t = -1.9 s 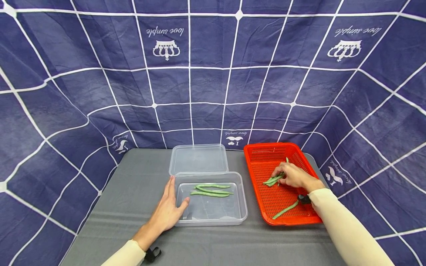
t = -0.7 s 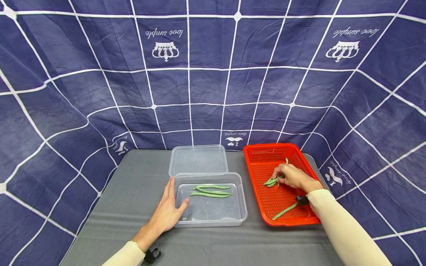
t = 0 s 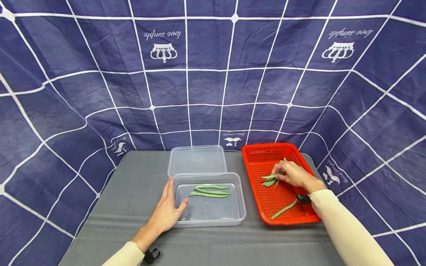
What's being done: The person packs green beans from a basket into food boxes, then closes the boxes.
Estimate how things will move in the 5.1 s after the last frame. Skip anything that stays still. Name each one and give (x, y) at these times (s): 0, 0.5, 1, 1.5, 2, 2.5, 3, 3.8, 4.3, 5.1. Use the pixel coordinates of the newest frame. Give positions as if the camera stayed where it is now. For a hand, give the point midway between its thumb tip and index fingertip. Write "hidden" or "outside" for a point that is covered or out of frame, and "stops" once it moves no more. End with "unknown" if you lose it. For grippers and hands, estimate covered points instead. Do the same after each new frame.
green bean: (273, 177) (271, 174) (267, 172) (257, 173) (247, 176) (233, 180) (222, 181) (211, 186) (209, 190) (213, 201)
right hand: (274, 179) (272, 176) (267, 175) (257, 177) (246, 180) (232, 183) (221, 184) (209, 189) (205, 193) (206, 193)

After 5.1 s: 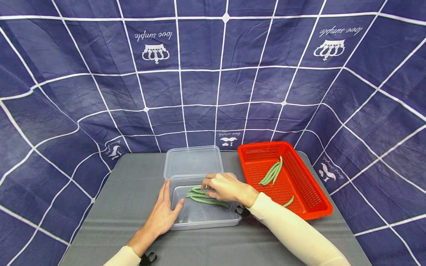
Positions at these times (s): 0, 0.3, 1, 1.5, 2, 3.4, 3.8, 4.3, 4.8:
green bean: (278, 171) (278, 171) (278, 171) hidden hidden (275, 178) (276, 178) (271, 182) (268, 183)
right hand: (202, 194) (208, 191) (234, 178) (254, 171) (263, 172) (275, 180) (275, 182) (270, 186) (269, 186)

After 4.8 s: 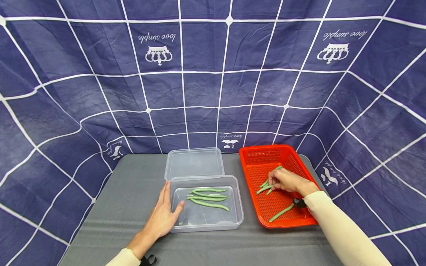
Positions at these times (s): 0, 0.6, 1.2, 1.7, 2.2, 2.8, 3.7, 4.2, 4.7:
green bean: (270, 186) (269, 182) (267, 177) (266, 174) (256, 176) (244, 178) (223, 187) (216, 192) (212, 199)
right hand: (271, 189) (270, 185) (269, 181) (267, 179) (258, 180) (245, 182) (223, 191) (218, 197) (212, 204)

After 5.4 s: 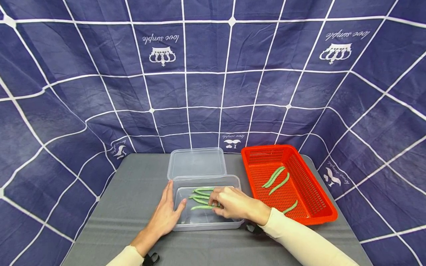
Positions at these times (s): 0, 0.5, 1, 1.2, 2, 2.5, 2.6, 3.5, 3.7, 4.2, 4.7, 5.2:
green bean: (282, 183) (282, 183) (282, 183) (282, 183) (282, 183) (282, 183) (282, 183) (272, 181) (272, 182) (272, 185) (269, 183) (264, 179)
right hand: (210, 211) (212, 211) (222, 201) (229, 195) (254, 179) (268, 181) (270, 182) (278, 190) (279, 190) (281, 192) (278, 189) (276, 184)

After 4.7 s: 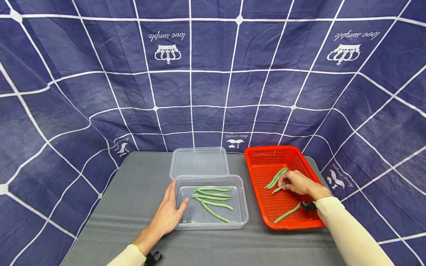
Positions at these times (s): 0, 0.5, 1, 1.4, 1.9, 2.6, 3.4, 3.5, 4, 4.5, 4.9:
green bean: (282, 187) (279, 183) (275, 180) (266, 176) (256, 178) (237, 184) (218, 189) (217, 189) (214, 194) (214, 196) (224, 209)
right hand: (282, 190) (279, 185) (275, 182) (268, 179) (257, 182) (237, 189) (217, 194) (216, 194) (212, 197) stops

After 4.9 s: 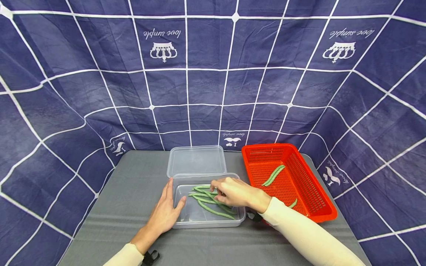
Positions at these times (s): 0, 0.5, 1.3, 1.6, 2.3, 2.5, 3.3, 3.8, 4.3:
right hand: (211, 198) (219, 194) (237, 180) (249, 175) (266, 172) (268, 173) (271, 180) (276, 184) (272, 182)

